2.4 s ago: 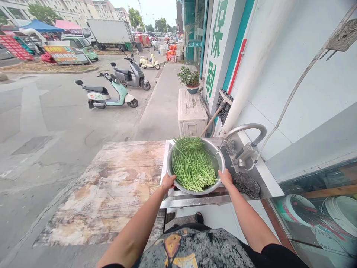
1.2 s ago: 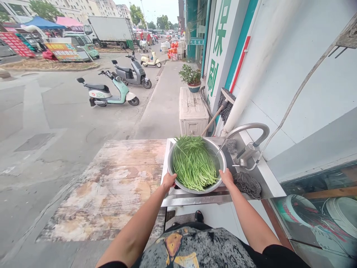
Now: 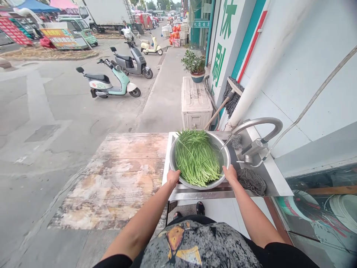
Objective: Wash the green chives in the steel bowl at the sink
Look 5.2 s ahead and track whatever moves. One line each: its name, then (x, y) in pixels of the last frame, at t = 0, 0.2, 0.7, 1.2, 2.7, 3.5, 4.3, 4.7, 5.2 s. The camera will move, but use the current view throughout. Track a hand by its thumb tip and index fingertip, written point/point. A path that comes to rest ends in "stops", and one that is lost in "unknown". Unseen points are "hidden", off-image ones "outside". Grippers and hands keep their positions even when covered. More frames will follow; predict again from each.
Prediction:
round steel bowl: (200, 160) (200, 160) (200, 160) (200, 160) (208, 160) (199, 159) stops
left hand: (179, 171)/(179, 173) (179, 172)/(179, 173) (180, 172)/(180, 172) (181, 173)/(179, 168) (182, 174)/(182, 170) (184, 173)/(184, 170) (184, 176)/(183, 172) stops
right hand: (224, 166)/(227, 168) (224, 166)/(227, 168) (224, 166)/(227, 168) (209, 158)/(221, 155) unknown

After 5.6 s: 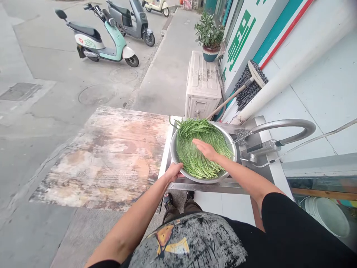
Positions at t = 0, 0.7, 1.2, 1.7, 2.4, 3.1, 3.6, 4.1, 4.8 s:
bunch of green chives: (201, 149) (202, 147) (204, 144) (201, 150) (195, 152) (197, 156) (197, 155) (198, 154) (204, 152)
right hand: (194, 152)/(188, 145) (190, 165)/(184, 159) (192, 170)/(185, 167) (210, 139)/(217, 136) (201, 141)/(208, 136) (193, 135)/(198, 139) (207, 138)/(209, 144) (206, 139)/(209, 145) (232, 152)/(235, 156)

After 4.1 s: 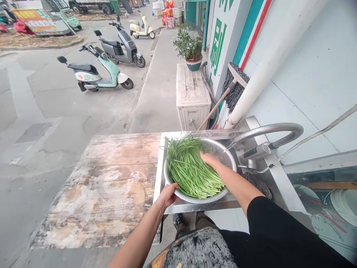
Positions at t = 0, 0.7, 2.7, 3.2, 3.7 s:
round steel bowl: (200, 170) (199, 170) (182, 168) (183, 164) hidden
bunch of green chives: (193, 168) (196, 167) (180, 161) (181, 159) (192, 153)
left hand: (180, 189)/(178, 183) (181, 190)/(179, 182) (164, 175)/(163, 171) (165, 167)/(161, 151) unknown
right hand: (199, 151)/(204, 155) (228, 161)/(232, 164) unknown

